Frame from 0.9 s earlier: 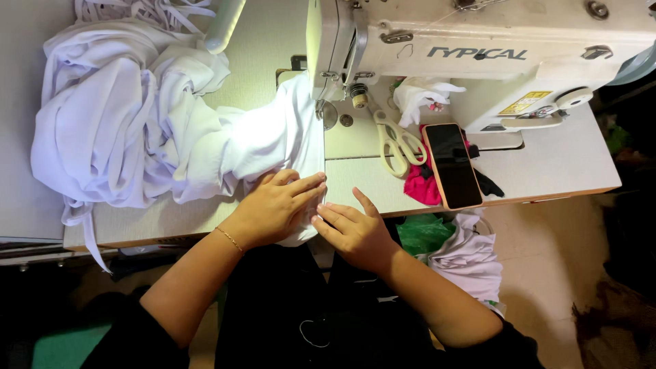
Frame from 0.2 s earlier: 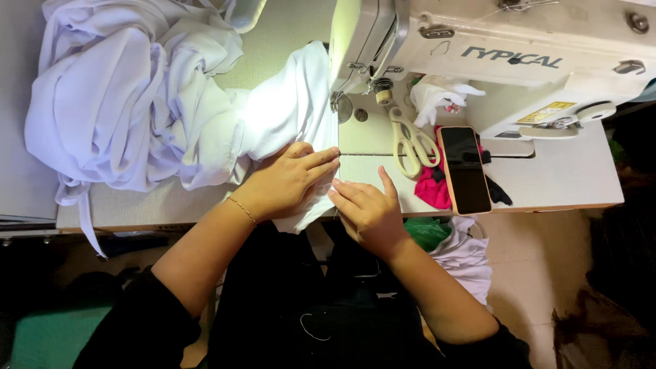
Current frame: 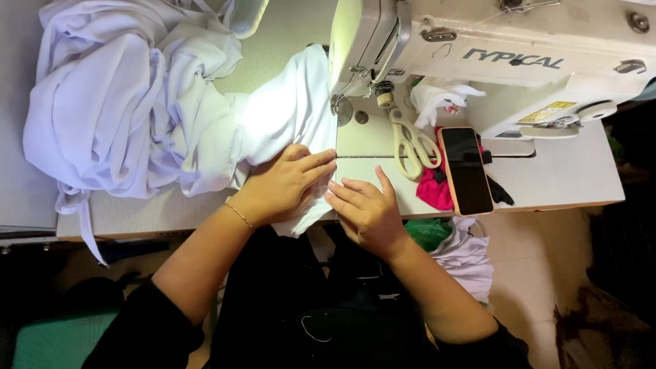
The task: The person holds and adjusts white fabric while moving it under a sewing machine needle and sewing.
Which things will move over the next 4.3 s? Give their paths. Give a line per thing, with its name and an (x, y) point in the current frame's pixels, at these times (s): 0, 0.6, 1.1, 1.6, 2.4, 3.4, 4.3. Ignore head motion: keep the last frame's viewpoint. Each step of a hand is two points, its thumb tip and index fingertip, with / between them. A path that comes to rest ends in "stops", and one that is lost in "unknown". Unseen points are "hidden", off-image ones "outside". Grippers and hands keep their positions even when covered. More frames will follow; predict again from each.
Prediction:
white fabric garment: (284, 117) (283, 123) (280, 122) (283, 119) (276, 104) (275, 98) (269, 91)
left hand: (312, 186)/(334, 166) (313, 186)/(334, 170) (314, 186)/(333, 172) (313, 187)/(330, 157) (317, 165)/(338, 141) (315, 172)/(335, 151) (318, 154)/(334, 128)
right hand: (336, 207)/(326, 198) (333, 207)/(327, 201) (333, 210)/(326, 202) (331, 208)/(327, 201) (336, 183)/(334, 179) (336, 175)/(335, 172) (345, 164)/(335, 150)

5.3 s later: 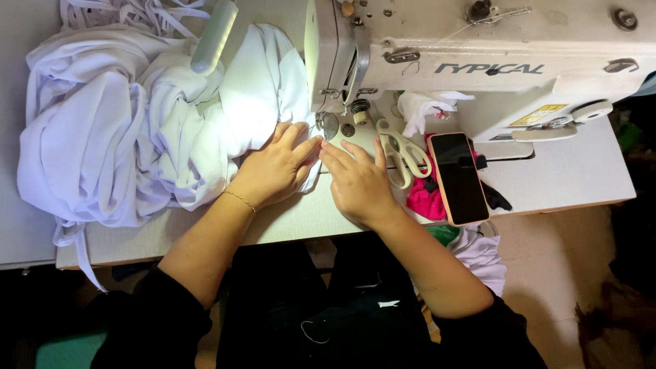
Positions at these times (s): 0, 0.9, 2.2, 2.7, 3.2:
left hand: (306, 168)/(318, 140) (309, 163)/(319, 135) (309, 166)/(320, 139) (320, 138)/(308, 117) (321, 141)/(310, 113)
right hand: (339, 176)/(321, 154) (472, 154)/(514, 126) (353, 196)/(352, 186) (374, 154)/(389, 144) outside

